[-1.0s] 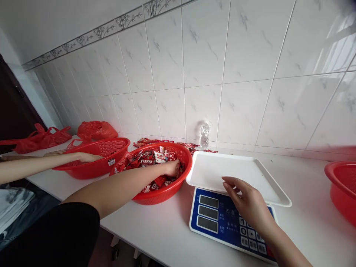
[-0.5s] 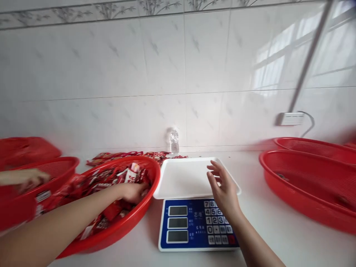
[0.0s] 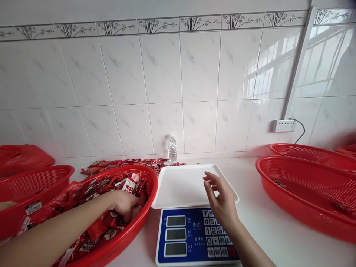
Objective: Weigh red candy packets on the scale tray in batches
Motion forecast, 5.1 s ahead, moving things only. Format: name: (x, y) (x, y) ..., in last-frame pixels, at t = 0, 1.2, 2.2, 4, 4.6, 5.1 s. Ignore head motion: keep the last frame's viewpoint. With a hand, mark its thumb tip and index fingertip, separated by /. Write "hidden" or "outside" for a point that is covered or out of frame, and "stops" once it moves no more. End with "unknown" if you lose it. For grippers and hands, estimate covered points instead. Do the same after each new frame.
bunch of red and pink candy packets: (136, 209) (159, 171) (184, 192) stops
small red candy packet: hidden hidden hidden (139, 204) (172, 186) (173, 194)
left hand: (128, 220)/(141, 210) (163, 171)/(164, 156) unknown
right hand: (207, 181)/(204, 174) (205, 187)/(203, 179) (202, 190)/(200, 184) (203, 191)/(200, 188) (202, 190)/(199, 187) (200, 193)/(197, 190)

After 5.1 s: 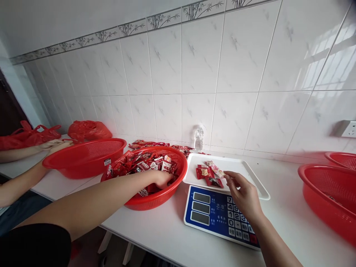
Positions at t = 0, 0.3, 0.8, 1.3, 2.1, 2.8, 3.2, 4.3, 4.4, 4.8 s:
bunch of red and pink candy packets: (210, 174) (210, 174) (210, 174) (210, 174) (210, 175) (210, 176) (211, 175) (216, 174) stops
red and white candy packet: hidden hidden (167, 169) (192, 158) hidden hidden hidden hidden hidden hidden
left hand: (166, 193)/(173, 186) (163, 195)/(169, 191) (166, 177)/(161, 173) (188, 155)/(184, 157) unknown
right hand: (227, 177)/(223, 175) (227, 177)/(224, 175) (227, 178)/(224, 175) (226, 177)/(223, 176) (227, 175)/(223, 172) (229, 175)/(225, 173) (235, 174)/(245, 159) (232, 175)/(229, 167) (232, 175)/(228, 168) (231, 175)/(227, 170)

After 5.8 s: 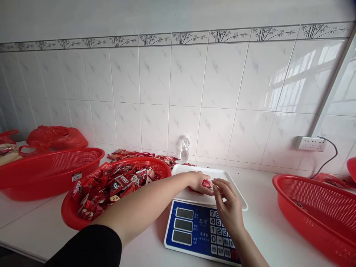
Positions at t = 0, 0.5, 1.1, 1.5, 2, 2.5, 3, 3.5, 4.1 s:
bunch of red and pink candy packets: (206, 184) (199, 184) (197, 179) (173, 160) (95, 154) hidden hidden hidden hidden
bunch of red candy packets: hidden hidden hidden hidden hidden hidden hidden (160, 192) (159, 170)
left hand: (212, 198)/(211, 179) (199, 199)/(209, 182) (194, 184)/(198, 181) (174, 170)/(177, 162) (98, 161)/(100, 156) (86, 166)/(82, 158) (148, 199)/(155, 188) (152, 210)/(164, 195) (160, 176)/(160, 176)
right hand: (216, 188)/(211, 183) (214, 189)/(210, 184) (215, 189)/(211, 185) (215, 194)/(212, 188) (215, 197)/(214, 191) (212, 199)/(213, 193) (211, 196)/(209, 192) (212, 195)/(209, 191) (213, 193)/(211, 188)

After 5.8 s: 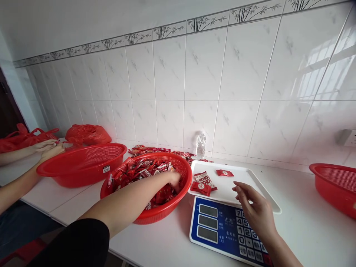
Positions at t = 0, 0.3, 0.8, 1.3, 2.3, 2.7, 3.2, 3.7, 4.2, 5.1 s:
bunch of red candy packets: (202, 184) (202, 184) (202, 184) (202, 184) (202, 184) (202, 184) (202, 184) (202, 184) (205, 182) (209, 173)
red and white patterned candy packets: hidden (177, 179) (181, 165) (210, 166) (220, 169) (210, 167) stops
right hand: (238, 190)/(234, 186) (239, 190)/(234, 186) (238, 188)/(233, 183) (239, 186)/(232, 181) (241, 183)/(233, 179) (237, 185)/(230, 181) (233, 223)/(221, 167) (269, 193)/(271, 160) (202, 193)/(200, 178) (210, 182)/(210, 170)

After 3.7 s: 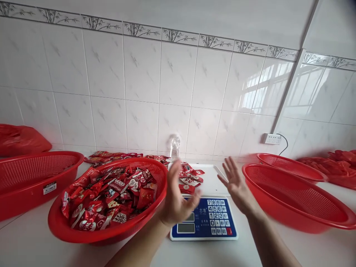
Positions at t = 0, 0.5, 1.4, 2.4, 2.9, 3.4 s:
bunch of red candy packets: (189, 182) (185, 184) (187, 176) (249, 169) hidden hidden
left hand: (196, 190)/(179, 166) (206, 225)/(209, 221) (205, 223)/(207, 222) (203, 218)/(205, 220) (203, 219)/(206, 221) (201, 217)/(204, 218)
right hand: (232, 183)/(232, 158) (182, 196)/(179, 182) (188, 184)/(187, 173) (249, 159)/(253, 156) (245, 169)/(247, 166) (184, 166)/(186, 161)

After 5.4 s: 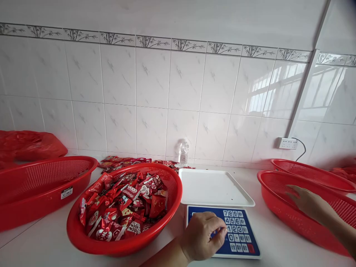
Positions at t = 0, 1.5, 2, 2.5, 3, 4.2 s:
handful of red and white candy packets: hidden hidden hidden (165, 200) (165, 188) (205, 186)
left hand: (224, 232)/(226, 234) (170, 206)/(171, 205) (156, 213)/(166, 199) (159, 210)/(165, 204) (163, 196)/(167, 186) (183, 173)/(182, 168)

